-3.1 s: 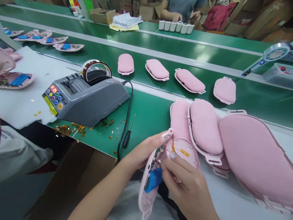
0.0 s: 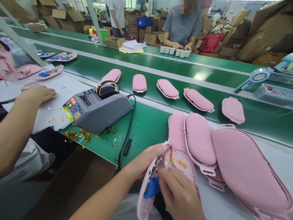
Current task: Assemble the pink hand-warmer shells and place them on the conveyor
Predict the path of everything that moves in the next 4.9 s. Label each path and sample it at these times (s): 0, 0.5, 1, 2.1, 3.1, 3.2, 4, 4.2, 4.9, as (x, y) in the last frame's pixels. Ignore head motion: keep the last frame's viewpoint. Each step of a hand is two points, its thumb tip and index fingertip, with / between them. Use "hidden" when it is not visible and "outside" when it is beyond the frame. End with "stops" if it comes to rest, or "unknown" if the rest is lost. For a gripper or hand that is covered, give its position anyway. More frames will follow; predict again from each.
pink hand-warmer shell: (164, 176) (166, 177) (164, 184) (161, 178) (163, 171) (163, 179) (165, 189) (165, 188) (164, 184)
left hand: (168, 146)/(173, 153) (164, 144)/(173, 153) (159, 148)/(168, 142) (164, 150)/(170, 142) (161, 139)/(170, 149) (158, 138)/(170, 148) (164, 147)/(171, 148) (165, 149)/(171, 147) (163, 143)/(170, 147)
right hand: (162, 174)/(156, 176) (163, 169)/(157, 170) (172, 149)/(167, 154) (171, 158)/(161, 155) (186, 174)/(175, 169) (185, 184)/(175, 180) (169, 168)/(164, 173) (169, 164)/(163, 167) (170, 164)/(162, 162)

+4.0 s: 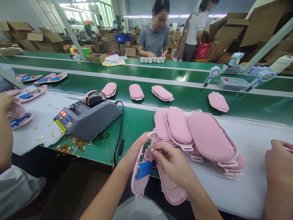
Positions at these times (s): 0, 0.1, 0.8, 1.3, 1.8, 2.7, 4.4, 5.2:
pink hand-warmer shell: (153, 168) (154, 167) (153, 165) (155, 163) (156, 163) (155, 163) (156, 159) (151, 141)
left hand: (148, 135)/(156, 137) (149, 136)/(156, 136) (147, 133)/(156, 136) (150, 134)/(157, 134) (157, 134)/(158, 137) (151, 133)/(155, 135) (142, 133)/(152, 131) (150, 130)/(145, 116)
right hand: (154, 151)/(152, 156) (154, 147)/(151, 152) (156, 149)/(151, 150) (155, 148)/(155, 154) (157, 146)/(153, 150) (155, 144)/(155, 147) (167, 169)/(182, 157) (159, 142)/(162, 141)

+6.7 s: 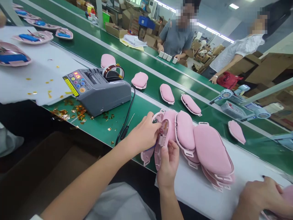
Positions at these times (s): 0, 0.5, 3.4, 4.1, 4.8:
pink hand-warmer shell: (157, 139) (162, 137) outside (180, 160) (176, 153)
left hand: (156, 129)/(160, 131) (153, 127)/(162, 110) (166, 181)/(168, 177) (161, 155)/(166, 148) (165, 151)/(169, 147)
right hand: (164, 146)/(166, 140) (169, 143)/(169, 137) (173, 181)/(157, 182) (185, 176)/(185, 164) (178, 158)/(180, 152)

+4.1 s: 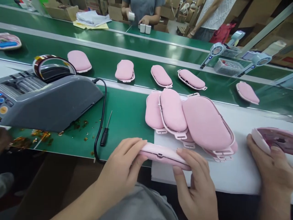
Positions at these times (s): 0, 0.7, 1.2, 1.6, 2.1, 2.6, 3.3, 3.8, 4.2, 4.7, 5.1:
pink hand-warmer shell: (163, 156) (157, 148) (155, 153) (154, 155) (146, 159) (158, 180) hidden hidden (170, 66) stops
pink hand-warmer shell: (125, 70) (125, 70) (125, 70) (125, 70) (125, 70) (125, 70) (134, 72) (136, 70) (123, 140) (140, 151) (139, 150)
left hand: (142, 155)/(147, 144) (146, 148)/(151, 142) (143, 151)/(148, 142) (140, 154)/(146, 147) (134, 151)/(141, 145) (129, 162)/(138, 153) (131, 58)/(127, 59) (138, 57)/(139, 53) unknown
right hand: (175, 169)/(174, 154) (163, 152)/(164, 144) (164, 155)/(165, 146) (162, 159)/(165, 153) (152, 154)/(158, 149) (179, 177)/(180, 165) unknown

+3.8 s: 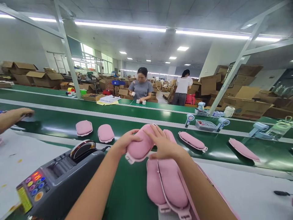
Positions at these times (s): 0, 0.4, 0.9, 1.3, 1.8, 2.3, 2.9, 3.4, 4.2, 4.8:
pink hand-warmer shell: (141, 144) outside outside outside outside outside outside outside outside outside
right hand: (151, 157)/(143, 132) outside/(139, 203) outside/(169, 214) outside (156, 210)/(154, 216) (156, 215)/(152, 216) outside outside outside/(160, 210) outside

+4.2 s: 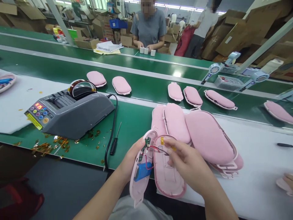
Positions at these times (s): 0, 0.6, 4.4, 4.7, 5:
pink hand-warmer shell: (154, 167) (153, 174) (145, 141) (149, 152) (150, 154)
left hand: (148, 140)/(158, 135) (148, 142)/(156, 135) (140, 144)/(143, 125) (139, 141)/(148, 130) (144, 139)/(153, 134)
right hand: (167, 149)/(161, 142) (157, 148)/(151, 151) unknown

